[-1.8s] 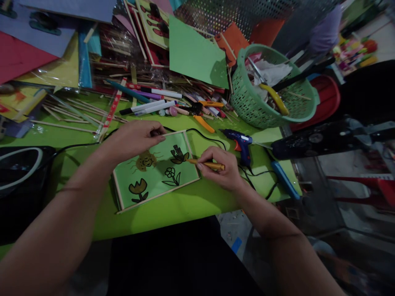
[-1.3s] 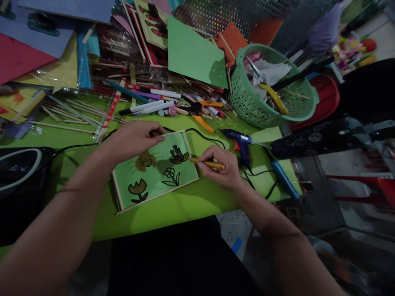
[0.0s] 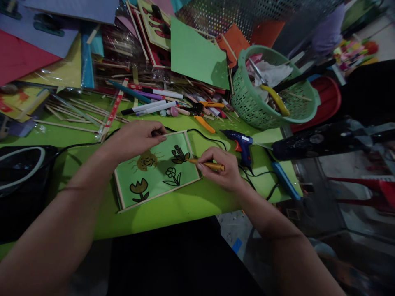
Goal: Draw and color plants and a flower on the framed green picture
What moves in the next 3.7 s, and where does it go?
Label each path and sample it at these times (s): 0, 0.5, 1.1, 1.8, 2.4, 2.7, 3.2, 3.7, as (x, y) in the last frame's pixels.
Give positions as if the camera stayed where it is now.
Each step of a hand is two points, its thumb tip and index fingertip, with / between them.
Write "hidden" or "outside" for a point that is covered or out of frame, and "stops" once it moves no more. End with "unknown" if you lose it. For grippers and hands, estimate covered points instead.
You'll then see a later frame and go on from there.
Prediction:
framed green picture with flower drawings: (157, 170) (157, 170) (158, 171) (160, 162) (173, 170) (178, 168) (177, 154) (174, 154)
yellow-orange marker: (207, 164) (209, 160) (209, 162) (224, 142) (237, 149) (244, 147) stops
left hand: (167, 138)/(164, 139) (166, 138)/(164, 139) (165, 138)/(163, 139) (165, 128)/(167, 127) (186, 140)/(192, 125) (156, 151)/(133, 114) (146, 161)/(140, 147) (143, 158)/(140, 138)
right hand: (198, 164)/(200, 168) (201, 160)/(202, 163) (201, 161)/(202, 164) (215, 142)/(214, 134) (217, 152)/(227, 138) (223, 151)/(234, 137) (227, 151)/(237, 136) (225, 153)/(235, 137)

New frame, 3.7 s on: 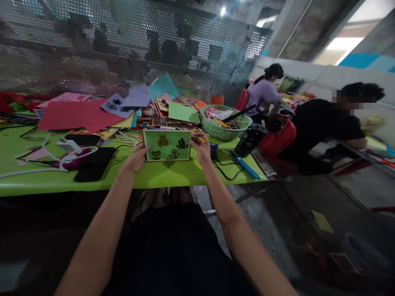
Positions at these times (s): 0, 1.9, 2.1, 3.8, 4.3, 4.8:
yellow-orange marker: (199, 138) (202, 138) (203, 132) (187, 154) stops
left hand: (154, 146)/(153, 141) (157, 147)/(157, 146) stops
right hand: (190, 141)/(196, 136) (207, 137)/(201, 134) (204, 139)/(205, 131) (188, 156)/(187, 156) stops

